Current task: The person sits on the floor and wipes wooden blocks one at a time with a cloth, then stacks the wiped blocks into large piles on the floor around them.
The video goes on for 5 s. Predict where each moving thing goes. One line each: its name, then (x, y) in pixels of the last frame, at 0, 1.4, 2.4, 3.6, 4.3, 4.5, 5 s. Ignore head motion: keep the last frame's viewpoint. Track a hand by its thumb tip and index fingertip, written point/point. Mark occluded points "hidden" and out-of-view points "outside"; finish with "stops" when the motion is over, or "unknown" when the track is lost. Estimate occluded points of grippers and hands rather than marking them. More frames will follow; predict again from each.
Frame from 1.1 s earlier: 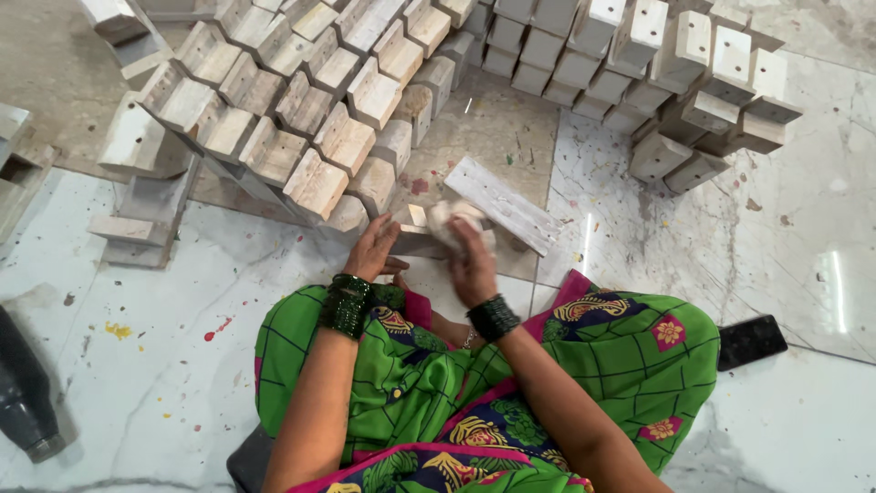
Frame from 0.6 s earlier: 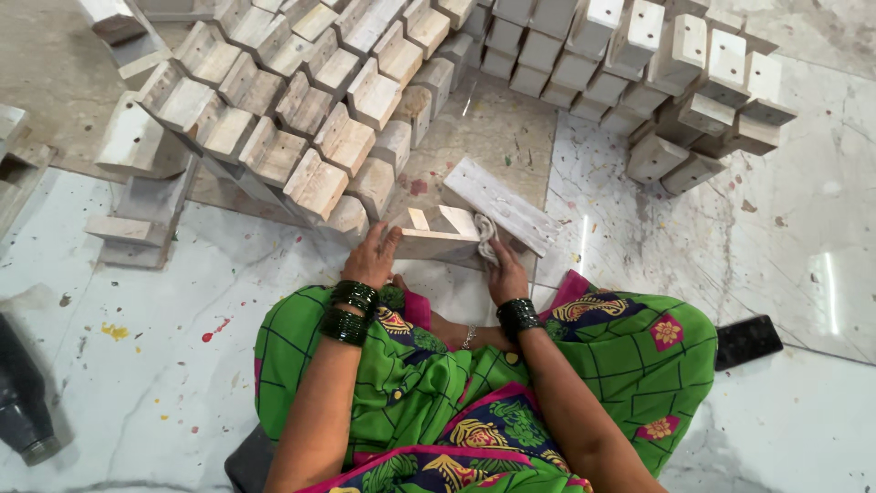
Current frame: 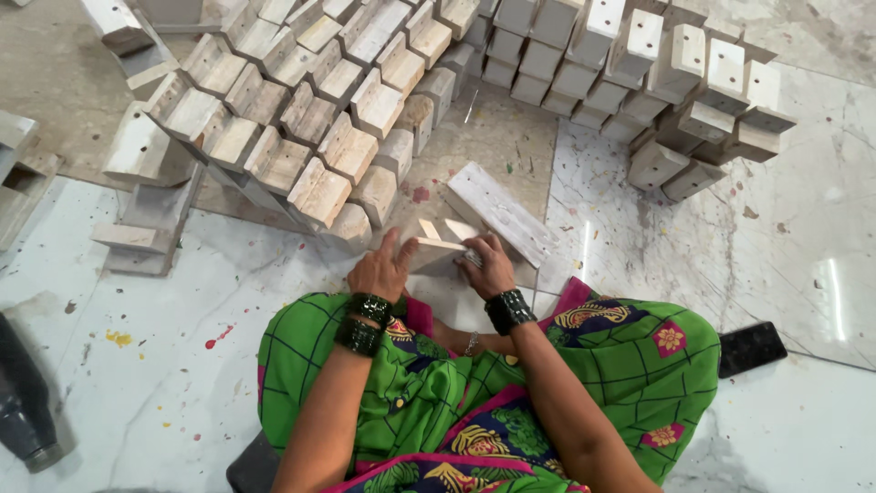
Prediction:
pale wooden block assembly: (435, 244) (427, 247) (424, 256) (432, 255) (424, 265) (435, 267) (425, 263)
off-white wiping cloth: (469, 257) (472, 242) (451, 255) (483, 263) (447, 256) (475, 265) (479, 279)
left hand: (413, 236)/(396, 224) (384, 233)/(394, 237) (401, 236)/(398, 216) (385, 215)/(384, 227) (395, 242)/(399, 221) (403, 241)/(407, 224) (385, 218)/(388, 222)
right hand: (452, 257)/(460, 238) (460, 260)/(466, 232) (439, 271)/(444, 252) (476, 261)/(478, 243) (455, 258)/(450, 241) (478, 264)/(476, 252) (469, 257)/(470, 257)

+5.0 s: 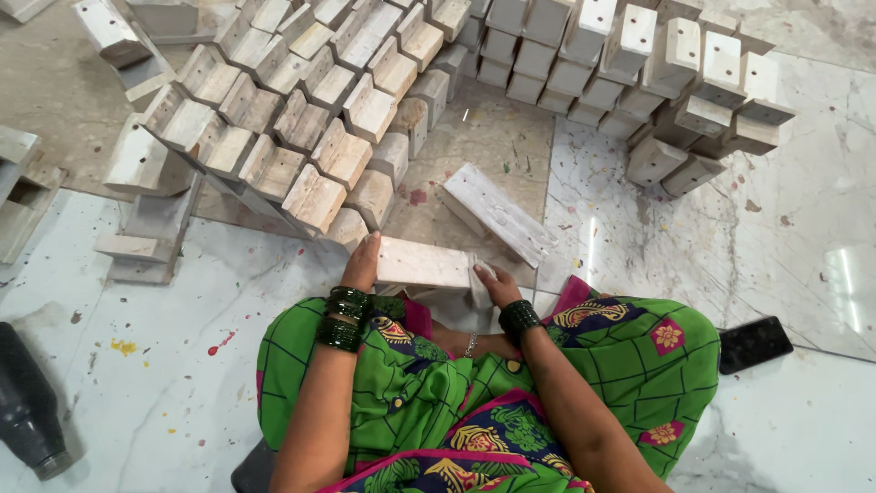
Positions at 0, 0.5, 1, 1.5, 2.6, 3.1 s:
off-white wiping cloth: (480, 279) (481, 267) (445, 276) (407, 275) (434, 256) (426, 275)
left hand: (384, 221)/(387, 225) (403, 242)/(394, 226) (393, 234)/(392, 230) (383, 229)/(387, 228) (386, 228)/(390, 231) (377, 219)/(392, 228)
right hand: (469, 258)/(470, 258) (468, 261)/(482, 250) (436, 268)/(448, 258) (404, 274)/(414, 259) (423, 259)/(434, 243) (422, 298)/(423, 272)

